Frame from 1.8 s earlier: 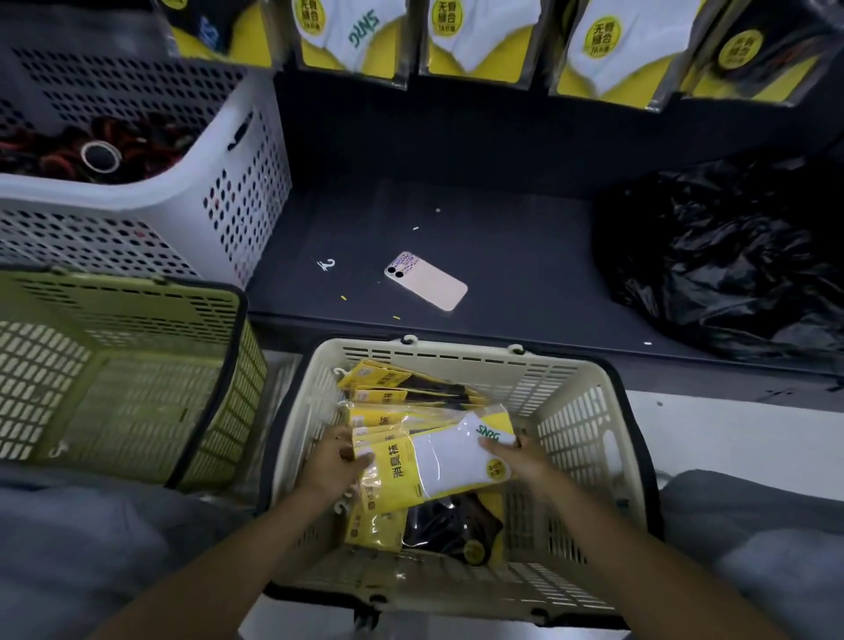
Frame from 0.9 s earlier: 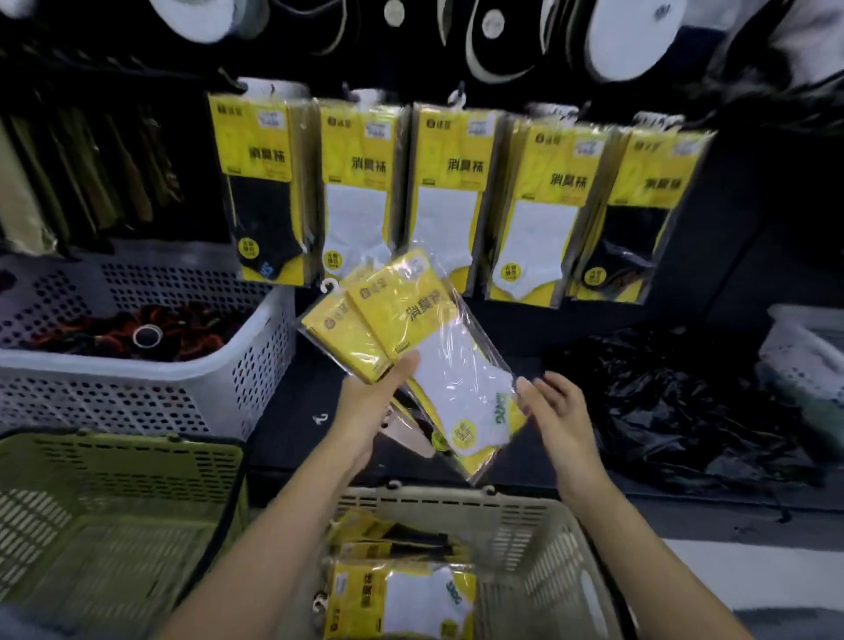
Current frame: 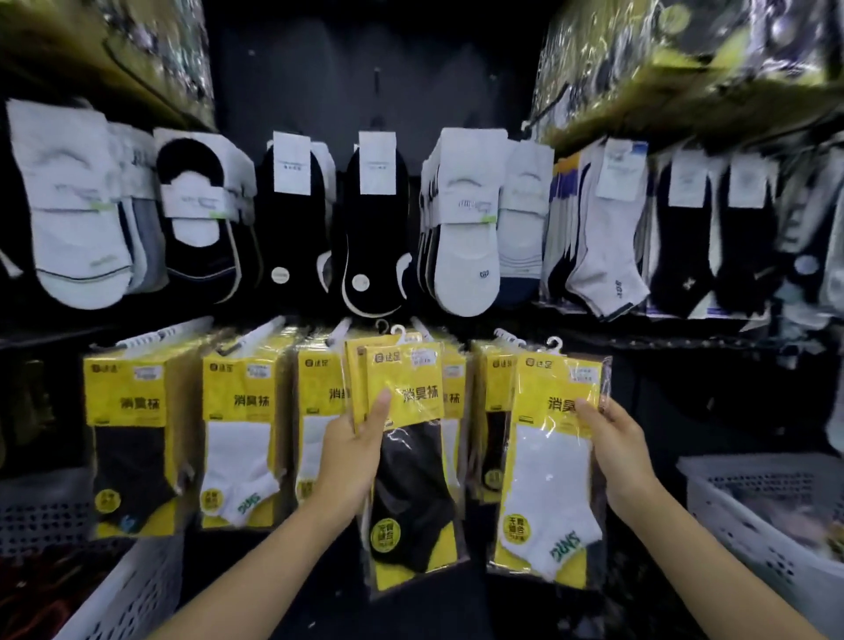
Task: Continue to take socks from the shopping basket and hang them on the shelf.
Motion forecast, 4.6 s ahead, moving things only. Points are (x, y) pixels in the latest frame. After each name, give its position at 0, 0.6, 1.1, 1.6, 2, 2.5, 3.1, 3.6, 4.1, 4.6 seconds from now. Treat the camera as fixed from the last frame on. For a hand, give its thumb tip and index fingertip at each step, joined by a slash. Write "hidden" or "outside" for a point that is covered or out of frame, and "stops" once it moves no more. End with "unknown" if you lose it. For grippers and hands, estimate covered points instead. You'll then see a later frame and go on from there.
white sock pack with green logo: (550, 468) (540, 453) (524, 433) (517, 432) (512, 431) hidden hidden hidden hidden hidden
black sock pack: (409, 462) (437, 446) (459, 468) (529, 466) (581, 474) (522, 440) hidden hidden hidden hidden
white sock pack with green logo: hidden hidden hidden (469, 469) (442, 441) (460, 424) (593, 450) (540, 400) (500, 411) (500, 411)
left hand: (388, 393)/(379, 425) (418, 379)/(407, 411) (445, 395)/(450, 405) (441, 386)/(418, 432) (412, 380)/(394, 425) (424, 377)/(407, 421) (510, 401)/(529, 405) (494, 401)/(487, 385) (492, 449)/(497, 439) outside
right hand: (575, 400)/(567, 396) (546, 389)/(538, 391) (531, 388)/(518, 397) (535, 388)/(532, 384) (594, 406)/(592, 406) (543, 395)/(551, 400) (573, 402)/(567, 403) (539, 374)/(541, 374) (536, 444)/(547, 440) outside

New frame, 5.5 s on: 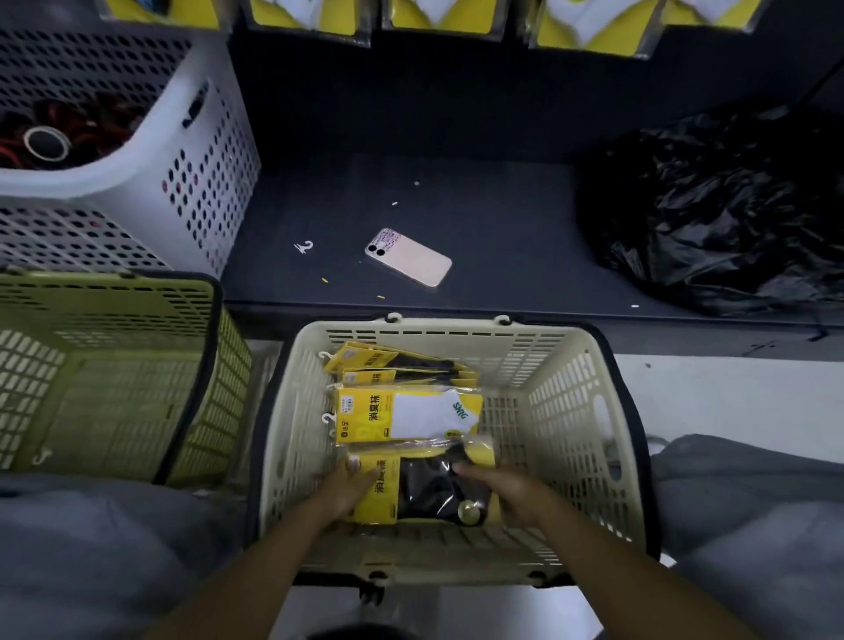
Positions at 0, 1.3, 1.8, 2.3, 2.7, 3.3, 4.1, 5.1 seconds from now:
black sock pack with red logo: (422, 483) (643, 107) hidden outside outside hidden hidden hidden
left hand: (383, 464)/(353, 442) (526, 123)/(509, 104) outside outside outside outside outside outside
right hand: (450, 470)/(454, 469) (609, 56)/(643, 27) outside outside outside outside outside outside

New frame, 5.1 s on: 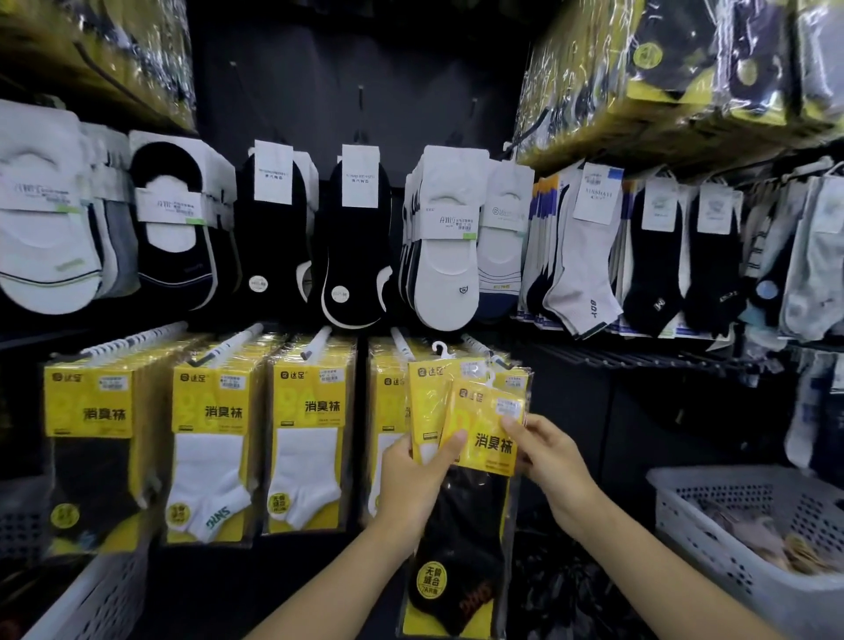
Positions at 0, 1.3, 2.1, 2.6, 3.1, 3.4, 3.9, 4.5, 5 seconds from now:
black sock pack with red logo: (468, 508) (490, 405) (490, 405) (490, 405) hidden hidden hidden hidden hidden
plain white sock pack: (427, 402) (426, 558) (380, 631) (489, 529) (502, 447) (484, 422) (472, 420) stops
left hand: (461, 428)/(451, 427) (440, 479)/(449, 493) (401, 513)/(420, 505) (474, 435)/(478, 423) (485, 415)/(465, 394) (474, 399)/(450, 382) (445, 565)/(433, 529) outside outside
right hand: (502, 418)/(496, 421) (491, 421)/(482, 417) (436, 459)/(434, 455) (518, 445)/(511, 444) (513, 388)/(508, 387) (496, 380)/(502, 390) (482, 538)/(489, 523) outside outside

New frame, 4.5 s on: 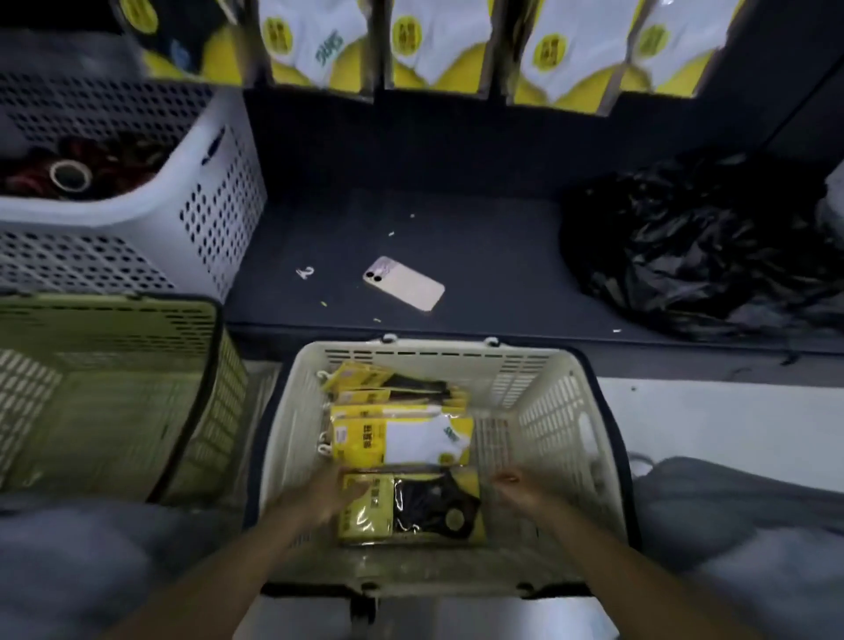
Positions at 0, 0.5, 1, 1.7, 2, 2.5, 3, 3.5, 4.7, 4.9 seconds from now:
black sock pack with small emblem: (411, 507) (407, 503) (414, 501) (540, 285) (520, 224) (614, 92) outside outside hidden hidden
black sock pack with red logo: hidden hidden hidden hidden hidden (495, 178) outside outside (832, 8) outside
left hand: (372, 483)/(370, 471) (379, 519)/(353, 480) (379, 485)/(355, 474) (412, 293)/(381, 291) (467, 222)/(472, 218) (533, 104)/(512, 95) outside outside outside outside
right hand: (488, 487)/(491, 491) (447, 505)/(457, 494) (440, 484)/(444, 487) (614, 289)/(581, 283) (571, 248)/(541, 249) (638, 146)/(642, 127) outside outside outside outside

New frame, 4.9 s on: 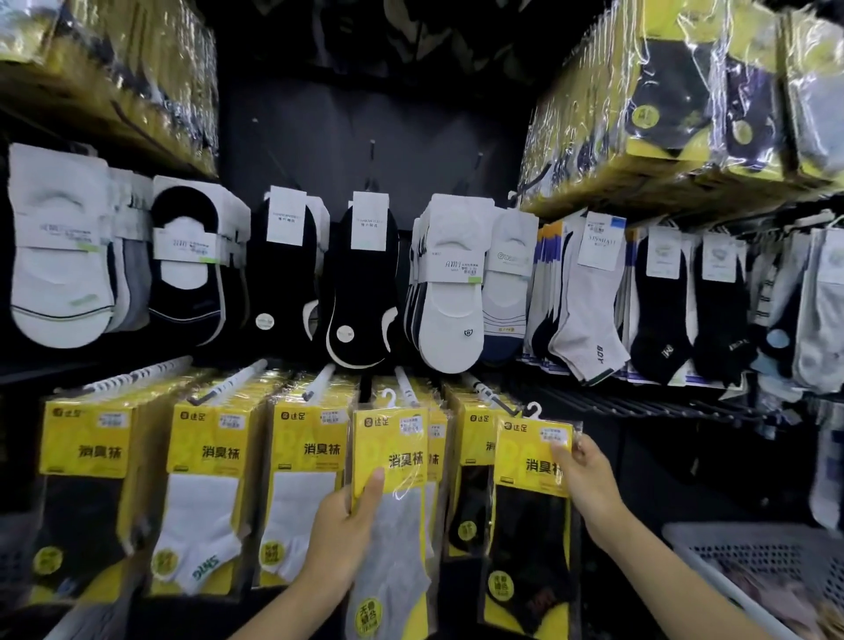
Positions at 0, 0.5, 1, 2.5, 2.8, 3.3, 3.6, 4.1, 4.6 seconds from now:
black sock pack with red logo: (530, 528) (503, 501) (522, 435) hidden hidden hidden hidden hidden hidden
gray sock pack: (393, 525) (401, 520) (468, 552) (478, 497) stops
left hand: (380, 469)/(356, 514) (389, 461)/(382, 497) (463, 478)/(471, 473) outside outside outside outside outside outside
right hand: (551, 443)/(543, 437) (523, 439)/(529, 448) (498, 459)/(486, 462) outside outside outside outside outside outside

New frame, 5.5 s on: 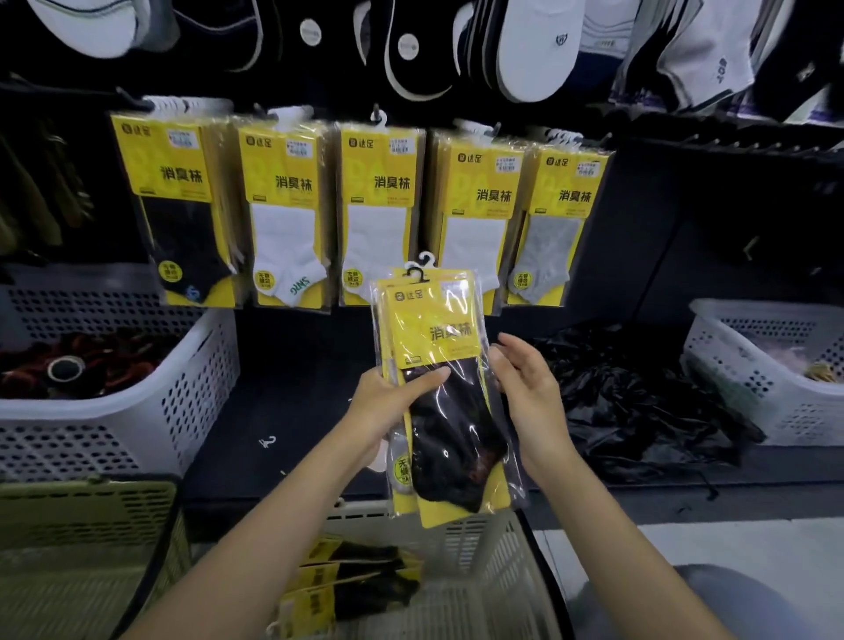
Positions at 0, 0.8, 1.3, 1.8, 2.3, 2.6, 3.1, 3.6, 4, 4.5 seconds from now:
black sock pack with red logo: (446, 396) (610, 279) (594, 234) (578, 210) (592, 164) (592, 164) (592, 164) hidden hidden hidden
gray sock pack: hidden (467, 246) (477, 211) (488, 222) (550, 268) (606, 255) (569, 241) hidden hidden hidden
plain white sock pack: hidden hidden hidden hidden (503, 212) (478, 197) (485, 187) (575, 262) (576, 253) (554, 237)
left hand: (448, 372)/(437, 366) (452, 176)/(443, 221) (460, 137)/(442, 189) (473, 151)/(460, 184) (508, 161)/(493, 205) (472, 139)/(454, 188) (486, 124)/(466, 181) (576, 210)/(572, 206) (570, 217)/(539, 195) (547, 224)/(523, 212)
right hand: (487, 351)/(491, 334) (641, 232)/(632, 232) (604, 193)/(598, 194) (592, 199)/(600, 204) (602, 189)/(592, 187) (646, 186)/(644, 177) (603, 195)/(610, 200) (609, 188)/(605, 195) (598, 191)/(597, 195) (576, 200)/(594, 203)

